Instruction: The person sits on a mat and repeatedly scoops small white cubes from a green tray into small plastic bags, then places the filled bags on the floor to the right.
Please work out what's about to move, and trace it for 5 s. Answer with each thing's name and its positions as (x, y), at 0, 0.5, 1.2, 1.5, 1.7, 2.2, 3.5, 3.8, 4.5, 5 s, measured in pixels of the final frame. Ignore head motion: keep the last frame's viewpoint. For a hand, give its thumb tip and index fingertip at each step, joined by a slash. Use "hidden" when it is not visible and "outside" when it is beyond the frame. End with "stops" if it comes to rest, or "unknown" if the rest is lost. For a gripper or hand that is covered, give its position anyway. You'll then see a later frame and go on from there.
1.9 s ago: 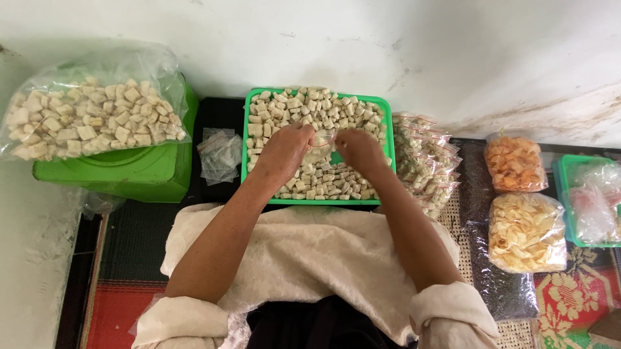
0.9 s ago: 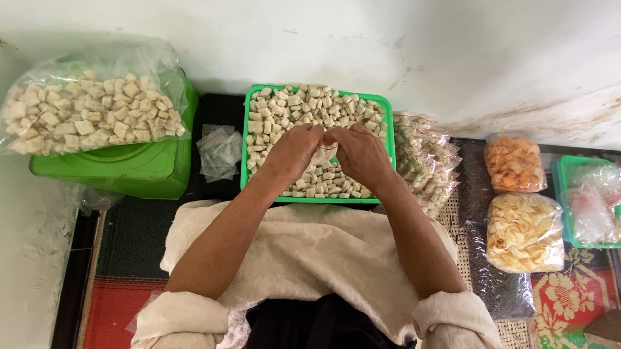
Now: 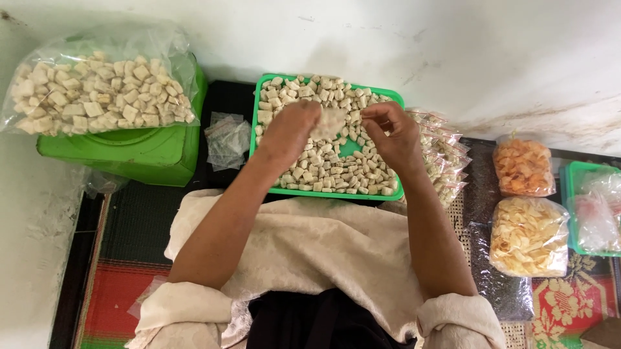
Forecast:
small clear zip bag of white cubes: (329, 122) (292, 97) (320, 128) (333, 139) (332, 146) (332, 146) (325, 131) (325, 133) (331, 141) (336, 147)
left hand: (310, 128)/(311, 128) (276, 107)/(272, 103) (307, 132)/(307, 130) (314, 145)/(317, 141) (315, 146)/(321, 142) (318, 145)/(323, 141) (311, 132)/(311, 133) (310, 134)/(311, 134) (312, 144)/(318, 141) (316, 147)/(326, 139)
right hand: (364, 121)/(364, 110) (330, 162)/(325, 152) (356, 127)/(356, 113) (350, 131)/(349, 122) (346, 134)/(341, 126) (350, 136)/(342, 140) (330, 158)/(326, 150) (331, 159)/(329, 151) (351, 130)/(352, 122) (355, 135)/(346, 135)

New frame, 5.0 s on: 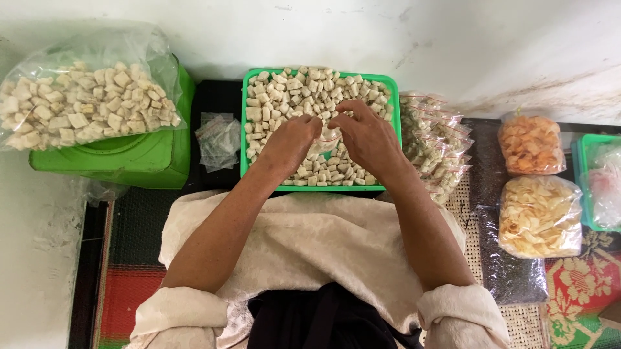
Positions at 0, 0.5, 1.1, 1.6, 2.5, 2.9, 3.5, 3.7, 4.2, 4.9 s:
small clear zip bag of white cubes: (327, 140) (321, 138) (312, 120) (311, 122) (323, 138) (323, 139) (319, 131) (318, 129) (318, 128) (318, 135)
left hand: (306, 140)/(316, 132) (309, 139)/(312, 135) (297, 124)/(294, 124) (297, 125)/(294, 125) (304, 141)/(310, 137) (309, 142)/(313, 135) (305, 134)/(308, 132) (304, 134)/(304, 132) (303, 133)/(301, 132) (303, 137)/(305, 136)
right hand: (343, 126)/(334, 126) (347, 135)/(329, 136) (332, 149)/(321, 144) (323, 148)/(320, 143) (333, 125)/(328, 117) (334, 130)/(336, 128) (358, 116)/(336, 104) (349, 133)/(336, 133) (336, 154)/(332, 149) (348, 122)/(349, 115)

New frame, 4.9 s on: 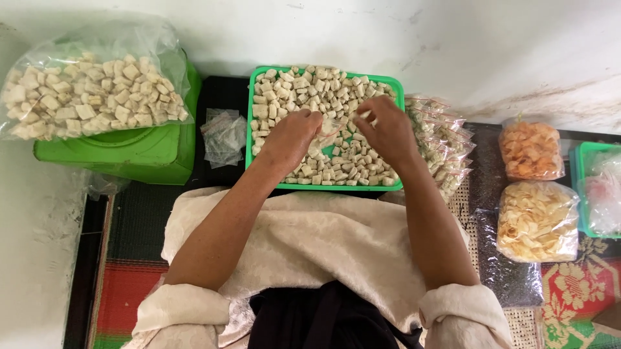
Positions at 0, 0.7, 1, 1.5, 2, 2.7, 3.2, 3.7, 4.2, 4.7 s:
small clear zip bag of white cubes: (326, 133) (334, 143) (333, 143) (335, 148) (336, 152) (338, 151) (350, 151) (455, 168) (439, 188) (443, 172)
left hand: (311, 135)/(314, 134) (313, 140)/(328, 132) (313, 140)/(328, 132) (323, 143)/(328, 139) (330, 142)/(331, 139) (328, 134)/(330, 136) (337, 134)/(342, 135) (336, 122)/(339, 107) (333, 127)/(337, 116) (335, 127)/(340, 116)
right hand: (356, 121)/(357, 114) (344, 130)/(345, 128) (349, 130)/(343, 134) (342, 140)/(340, 138) (341, 139)/(339, 139) (345, 136)/(340, 132) (358, 135)/(356, 135) (473, 164)/(473, 158) (455, 179)/(452, 176) (462, 161)/(458, 156)

